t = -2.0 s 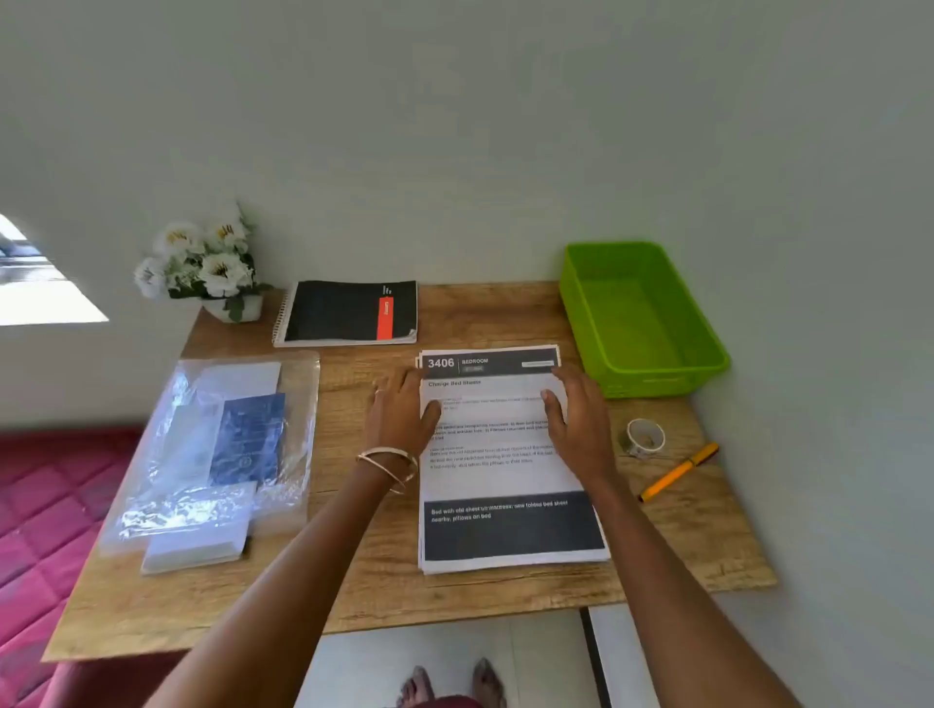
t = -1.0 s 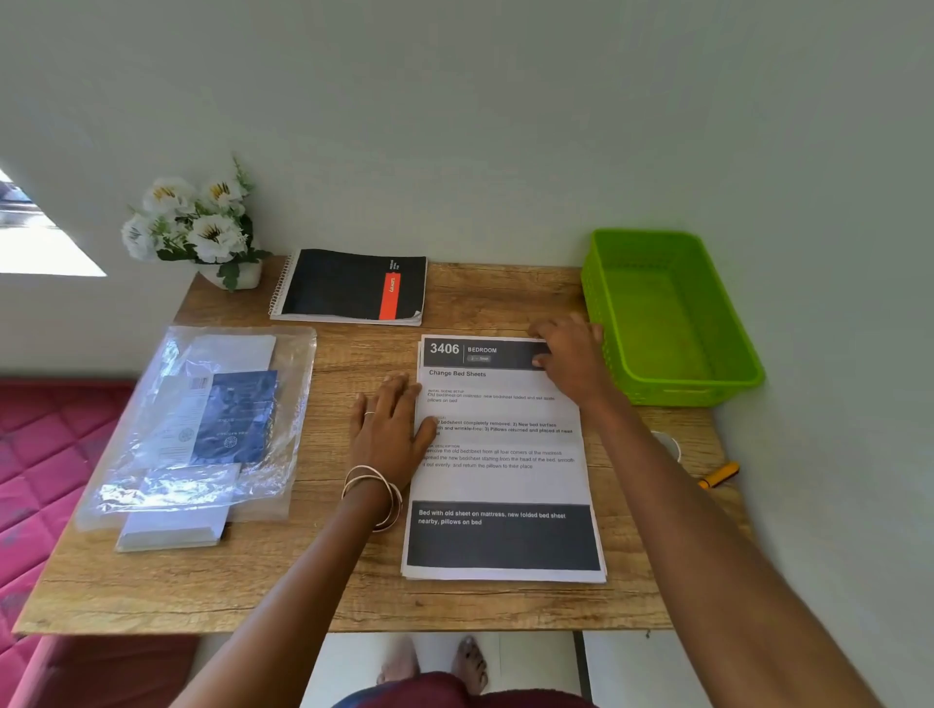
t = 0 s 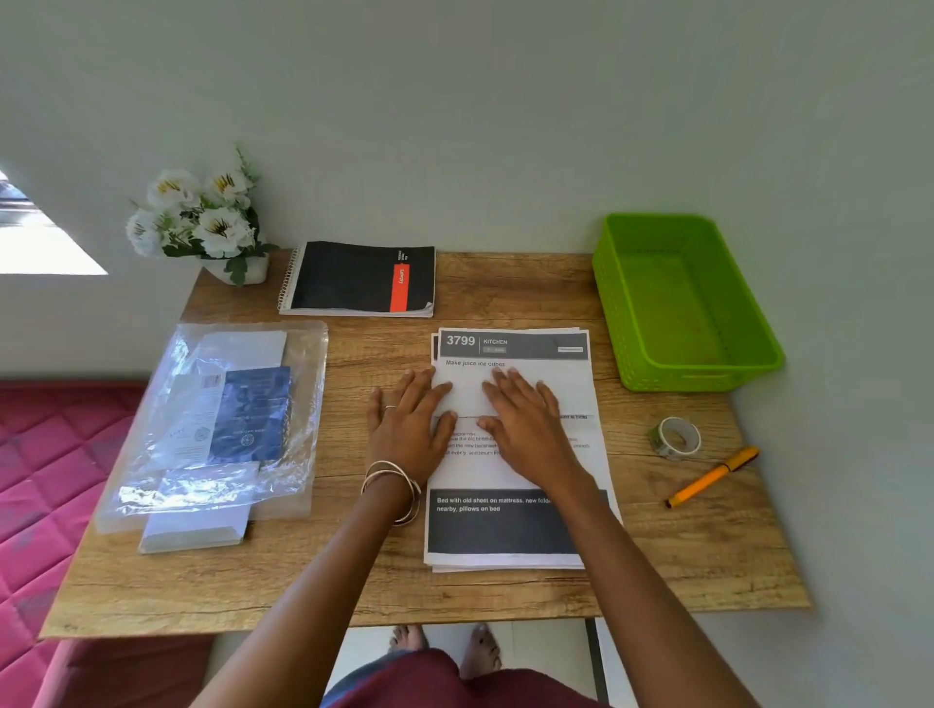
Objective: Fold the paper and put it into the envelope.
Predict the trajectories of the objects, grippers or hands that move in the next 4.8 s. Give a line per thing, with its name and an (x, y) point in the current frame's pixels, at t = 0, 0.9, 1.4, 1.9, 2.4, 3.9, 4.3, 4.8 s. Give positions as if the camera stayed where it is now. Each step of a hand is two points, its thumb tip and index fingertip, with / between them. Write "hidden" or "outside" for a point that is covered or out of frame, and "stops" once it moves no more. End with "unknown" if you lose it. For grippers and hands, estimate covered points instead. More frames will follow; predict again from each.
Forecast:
printed paper sheet (3406): (489, 460) (512, 458) (513, 456) (502, 435) (512, 431) (481, 410) (506, 403) (504, 385)
left hand: (451, 411)/(446, 383) (457, 420)/(446, 381) (444, 405)/(448, 383) (472, 462)/(450, 382) (470, 484)/(452, 385) (446, 420)/(449, 387) (464, 436)/(451, 392) (448, 398)/(438, 400)
right hand: (481, 413)/(487, 375) (501, 570)/(492, 495) (515, 524)/(510, 502) (493, 475)/(522, 411) (557, 500)/(568, 444) (484, 420)/(487, 380) (538, 425)/(555, 378) (560, 401)/(558, 390)

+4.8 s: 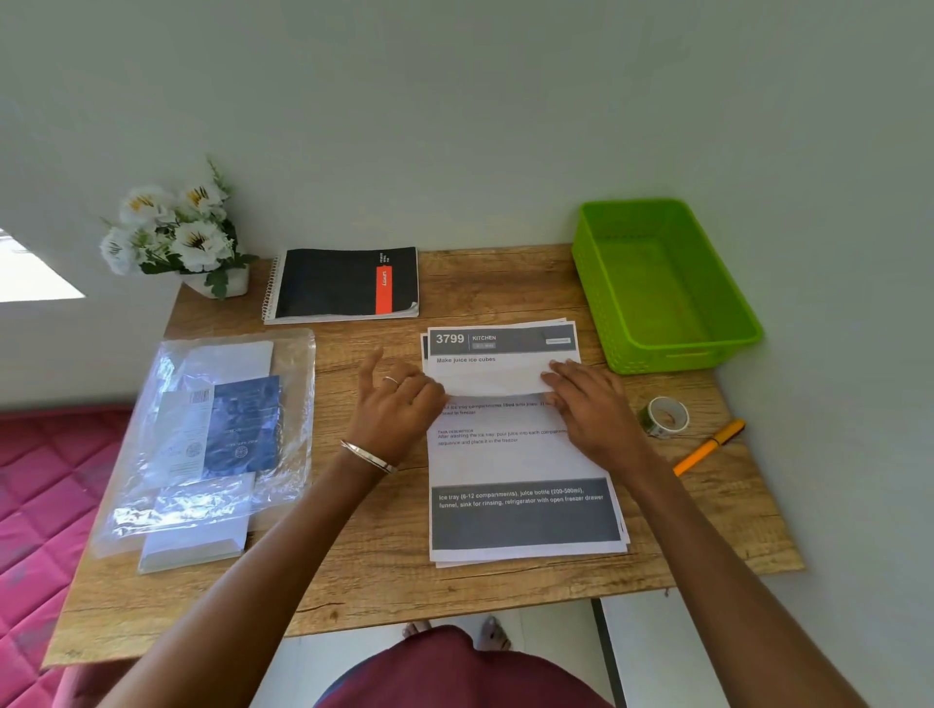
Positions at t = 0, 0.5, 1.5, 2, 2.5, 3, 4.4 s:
printed paper sheet (3406): (493, 378) (492, 418) (492, 429) (486, 428) (485, 437) stops
white envelope: (213, 445) (213, 445) (213, 445) (213, 445) (213, 445) (213, 445) (207, 501)
left hand: (439, 395)/(429, 397) (427, 418)/(415, 383) (417, 444)/(415, 423) (362, 475)/(370, 451) (160, 568)/(174, 559) (158, 565)/(177, 550) (172, 547)/(166, 510)
right hand: (549, 389)/(547, 379) (560, 392)/(571, 379) (518, 441)/(530, 395) (504, 442)/(515, 411) (254, 547)/(249, 534) (215, 563)/(227, 540) (91, 549)/(81, 544)

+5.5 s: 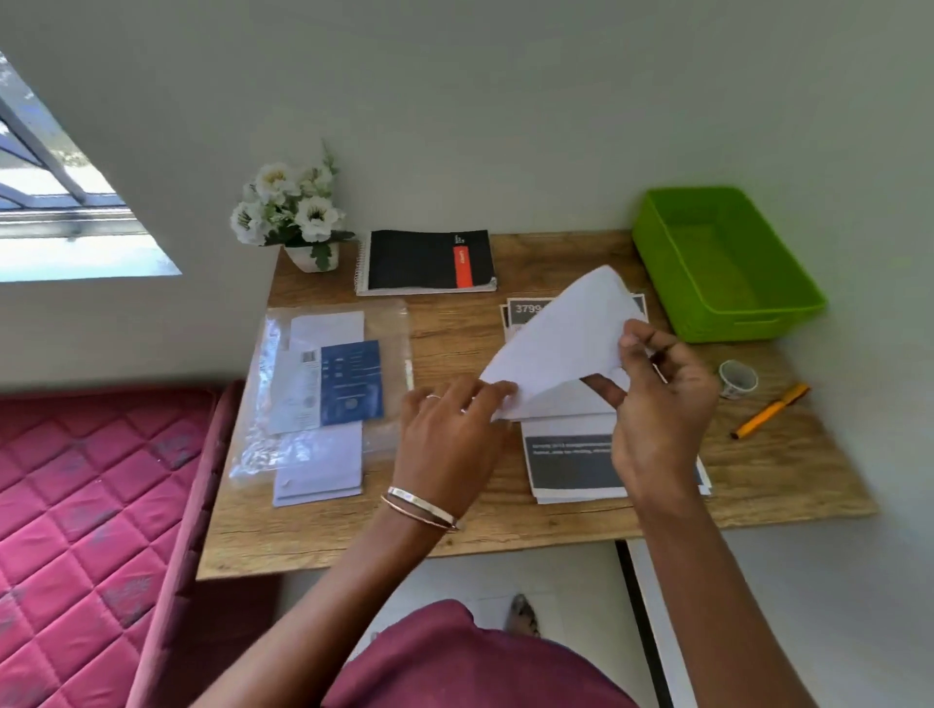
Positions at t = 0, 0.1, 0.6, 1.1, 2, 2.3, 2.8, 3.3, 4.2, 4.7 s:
printed paper sheet (3406): (572, 400) (572, 400) (572, 400) (572, 400) (572, 400) (572, 400) (572, 400) (567, 395) (653, 296) (616, 341)
white envelope: (566, 339) (580, 347) (574, 376) (505, 398) (499, 392) (493, 385) (467, 377) (452, 373) (447, 369) (444, 371)
left hand: (503, 417)/(506, 387) (506, 389)/(510, 380) (518, 338)/(535, 343) (461, 347)/(481, 344) (495, 350)/(485, 326) (548, 415)/(535, 310) (513, 388)/(491, 317) (491, 390)/(472, 317) (487, 388)/(464, 310) (485, 392)/(463, 313)
right hand: (627, 336)/(624, 327) (660, 339)/(639, 328) (668, 376)/(678, 369) (622, 363)/(613, 364) (579, 366)/(568, 349) (567, 359)/(558, 347) (589, 338)/(589, 346) (595, 384)/(642, 376) (720, 308)/(727, 290) (686, 330)/(685, 315)

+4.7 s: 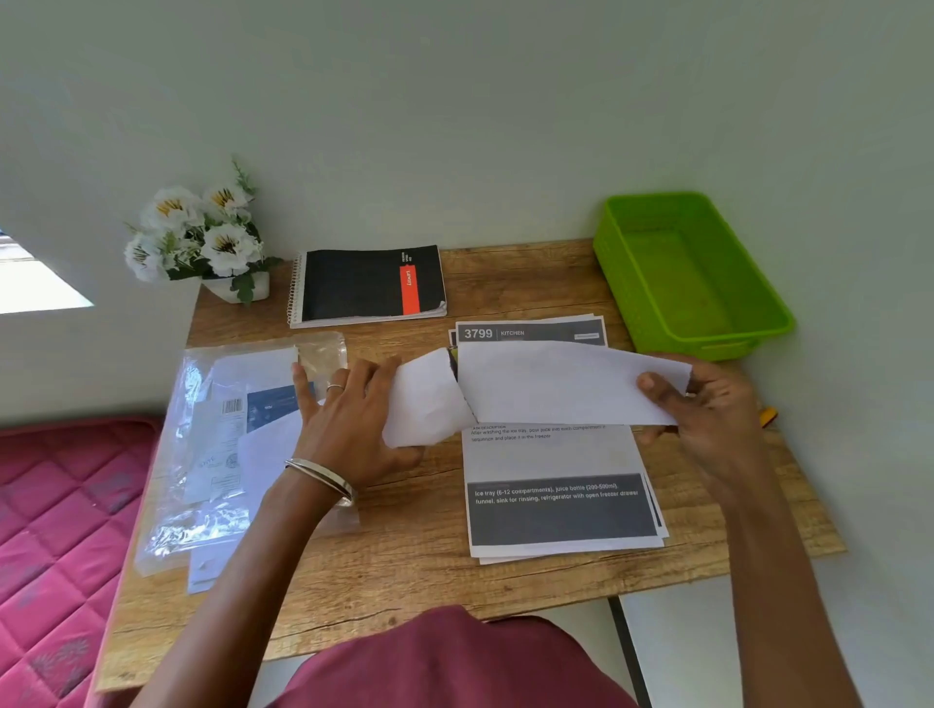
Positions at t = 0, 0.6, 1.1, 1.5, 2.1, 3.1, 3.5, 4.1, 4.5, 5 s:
printed paper sheet (3406): (569, 384) (511, 390) hidden hidden hidden hidden hidden hidden hidden hidden
white envelope: (387, 415) (406, 434) (415, 437) (424, 439) (426, 474) (442, 354) (457, 351) (505, 421) stops
small roll of stickers: (702, 408) (702, 408) (702, 408) (702, 408) (702, 408) (702, 408) (702, 408) (702, 408) (702, 408) (668, 397)
left hand: (425, 447)/(398, 356) (456, 460)/(423, 362) (469, 466)/(436, 363) (479, 468)/(445, 361) (442, 395)/(448, 376) (395, 244)/(400, 254) (348, 272)/(358, 251) (408, 420)/(392, 387) (419, 418)/(408, 388) (549, 403)/(546, 384)
right hand: (642, 378)/(640, 361) (564, 370)/(596, 347) (496, 404)/(491, 391) (479, 415)/(477, 414) (515, 398)/(511, 395) (531, 391)/(503, 411) (547, 401)/(559, 378) (592, 405)/(607, 395) (646, 413)/(652, 397) (665, 417)/(677, 402)

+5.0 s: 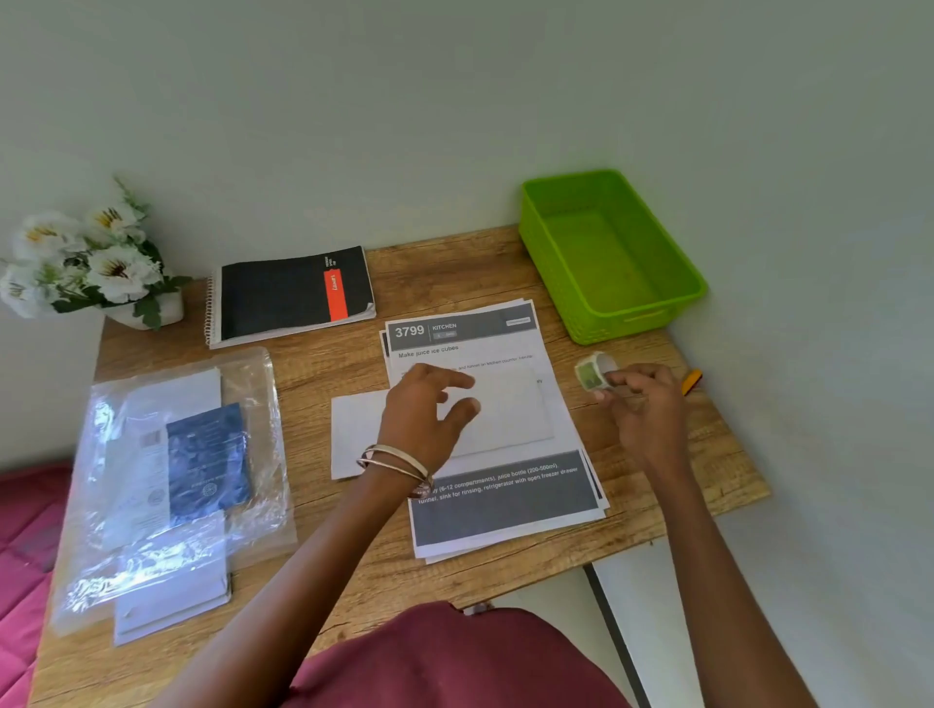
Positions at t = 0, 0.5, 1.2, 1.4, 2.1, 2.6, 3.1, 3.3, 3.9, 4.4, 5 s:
small roll of stickers: (595, 372) (505, 386) (488, 396) (504, 399) (606, 393) stops
green square sticker: hidden (502, 399) (482, 395) (490, 400) (482, 413) (484, 422) (523, 379) stops
left hand: (475, 393)/(472, 375) (488, 397)/(484, 378) (468, 399)/(465, 402) (469, 399)/(468, 403) (457, 404)/(465, 416) (466, 385)/(471, 379) (480, 403)/(486, 389) (485, 389)/(491, 376) (494, 391)/(502, 376) stops
right hand: (595, 392)/(606, 376) (515, 412)/(514, 388) (490, 411)/(498, 403) (498, 407)/(509, 402) (592, 411)/(603, 397) (485, 414)/(489, 388) (537, 397)/(534, 378) (530, 399)/(527, 373) (529, 398)/(524, 376) (531, 389)/(520, 367) (537, 422)/(531, 382)

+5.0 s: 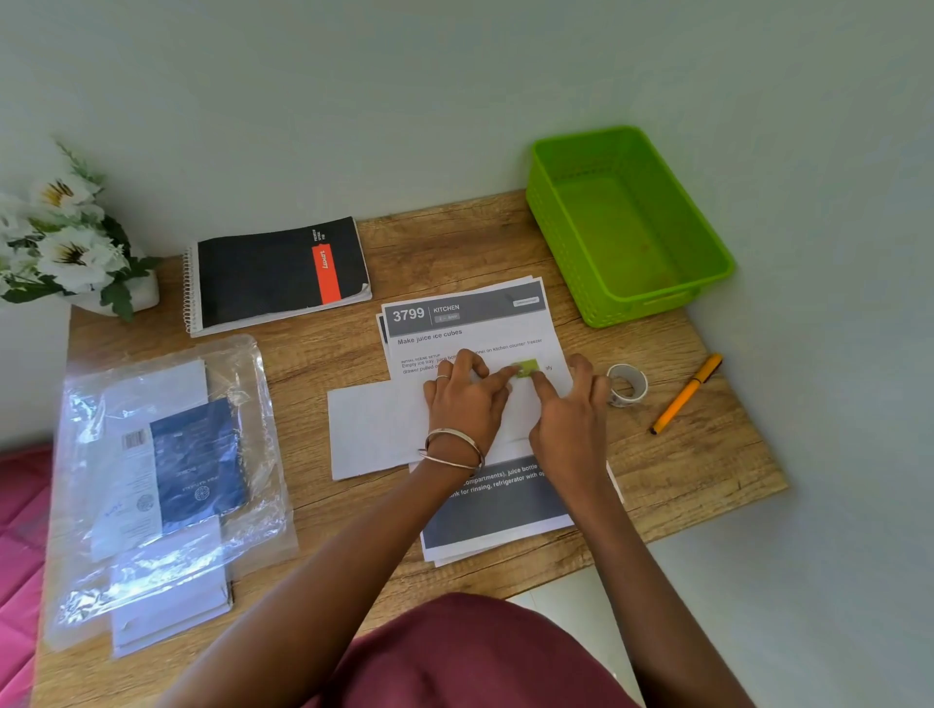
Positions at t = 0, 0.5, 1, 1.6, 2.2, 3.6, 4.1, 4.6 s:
white envelope: (445, 418) (445, 418) (445, 418) (445, 418) (445, 418) (436, 324) (505, 293) (672, 234)
green square sticker: (525, 368) (527, 367) (527, 367) (527, 367) (527, 367) (518, 344) (627, 312) (752, 275)
left hand: (500, 385)/(504, 367) (502, 389)/(498, 364) (503, 387)/(508, 369) (504, 392)/(509, 373) (506, 388)/(496, 360) (354, 279)/(370, 270) (381, 241)/(393, 229) (461, 302)/(475, 295)
right hand: (547, 414)/(541, 371) (545, 392)/(523, 367) (556, 404)/(534, 363) (548, 400)/(531, 368) (542, 412)/(524, 381) (578, 346)/(586, 325) (607, 339)/(602, 323) (722, 297)/(722, 288)

